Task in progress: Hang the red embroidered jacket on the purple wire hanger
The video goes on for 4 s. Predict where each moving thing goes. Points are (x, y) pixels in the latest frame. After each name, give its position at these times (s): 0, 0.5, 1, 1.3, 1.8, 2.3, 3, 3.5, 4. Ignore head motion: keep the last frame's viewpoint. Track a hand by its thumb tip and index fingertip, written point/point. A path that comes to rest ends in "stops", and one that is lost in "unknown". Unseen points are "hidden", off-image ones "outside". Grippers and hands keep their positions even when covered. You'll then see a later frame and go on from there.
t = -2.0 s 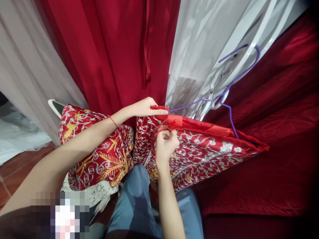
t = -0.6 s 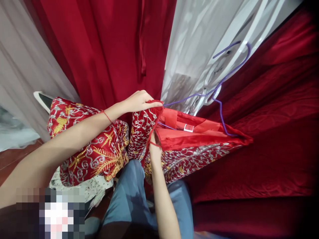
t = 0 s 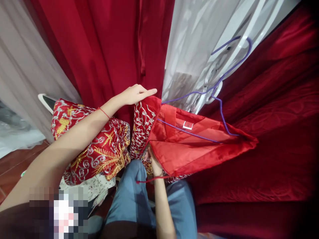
red embroidered garment with satin lining: (182, 143) (182, 143) (183, 143) (182, 143) (181, 144) (173, 146) (170, 158) (164, 158) (157, 152)
left hand: (157, 94)/(141, 101) (145, 101)/(140, 105) (146, 98)/(143, 101) (141, 97)/(140, 102) (140, 103)/(142, 104) unknown
right hand: (149, 145)/(147, 151) (174, 162)/(174, 162) (174, 164)/(174, 173) (175, 164)/(175, 172) (176, 165)/(175, 172) (173, 165)/(173, 175) (200, 165)/(200, 177) (196, 180)/(210, 170) (171, 153)/(170, 159)

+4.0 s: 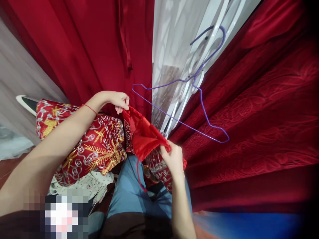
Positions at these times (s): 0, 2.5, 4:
red embroidered garment with satin lining: (150, 145) (51, 153) outside
left hand: (130, 114)/(126, 112) outside unknown
right hand: (163, 144)/(162, 149) (56, 149)/(53, 144) outside

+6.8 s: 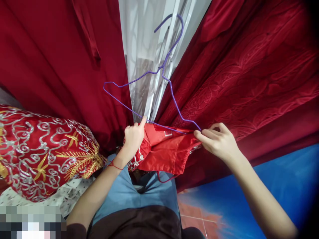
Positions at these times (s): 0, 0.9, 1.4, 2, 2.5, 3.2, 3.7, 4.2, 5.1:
red embroidered garment with satin lining: (162, 149) (153, 145) (147, 152) (146, 138) (145, 138) (147, 138) (144, 134) (148, 135) (148, 130)
left hand: (140, 127)/(142, 116) (133, 134)/(131, 119) unknown
right hand: (202, 132)/(194, 135) (171, 114)/(168, 117) (173, 116)/(169, 115) (175, 120)/(173, 104) (176, 118)/(172, 116) (184, 106)/(179, 107) (168, 97)/(167, 84) (171, 100)/(169, 83) (168, 102)/(174, 87)

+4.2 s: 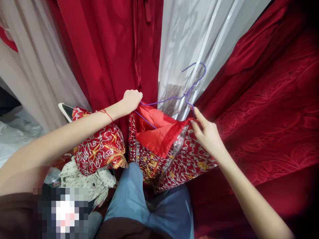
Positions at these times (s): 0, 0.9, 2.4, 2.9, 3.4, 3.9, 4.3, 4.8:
red embroidered garment with satin lining: (167, 147) (168, 144) (161, 137) (162, 136) (161, 136) (161, 136) (157, 131) (171, 134)
purple wire hanger: (183, 100) (186, 101) (177, 98) stops
left hand: (135, 99)/(137, 99) (152, 95)/(157, 96) unknown
right hand: (192, 120)/(192, 107) (190, 122)/(197, 110) (157, 140)/(153, 133) (152, 109)/(152, 104) (146, 108)/(148, 104) (164, 65)/(162, 72) (147, 101)/(148, 105) (141, 142)/(141, 144)

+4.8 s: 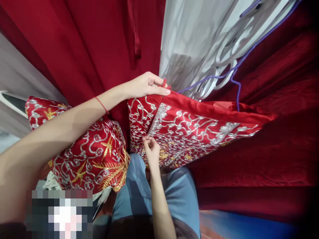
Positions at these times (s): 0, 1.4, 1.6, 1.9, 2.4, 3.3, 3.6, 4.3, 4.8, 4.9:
red embroidered garment with satin lining: (187, 129) (190, 126) (190, 126) (189, 125) (188, 124) (190, 127) (189, 128) (192, 130) (195, 130) (195, 130)
left hand: (170, 94)/(164, 96) (171, 87)/(166, 90) (171, 86)/(165, 89) (171, 86)/(166, 89) (173, 88)/(165, 91) (172, 87)/(166, 90) (172, 88)/(166, 90) (173, 89)/(167, 91) (172, 88)/(167, 91) (173, 86)/(169, 89)
right hand: (144, 138)/(143, 139) (146, 134)/(144, 138) (148, 133)/(145, 137) (147, 132)/(145, 134) (149, 131)/(146, 135) (149, 129)/(147, 131) (149, 128)/(146, 132) (152, 123)/(148, 127) (156, 113)/(151, 118) (157, 112)/(151, 117)

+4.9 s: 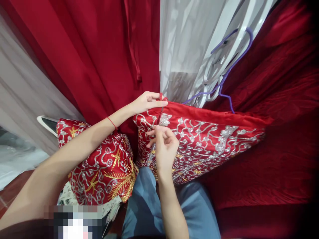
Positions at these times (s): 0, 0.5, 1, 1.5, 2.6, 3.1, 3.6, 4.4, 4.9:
red embroidered garment with satin lining: (192, 141) (192, 140) (192, 143) (199, 149) (195, 150) (196, 147) (196, 146) stops
left hand: (168, 104)/(166, 106) (171, 106)/(165, 108) (170, 111)/(166, 110) (146, 154)/(148, 152) (166, 172)/(165, 170) (160, 169)/(163, 171) (158, 169)/(162, 177) (154, 167)/(158, 170) (155, 168)/(154, 169)
right hand: (156, 126)/(152, 130) (161, 118)/(155, 123) (162, 121)/(160, 127) (160, 134)/(156, 136) (167, 184)/(159, 185) (175, 175)/(169, 168) (158, 158)/(159, 152) (157, 167)/(157, 165) (161, 172)/(154, 169)

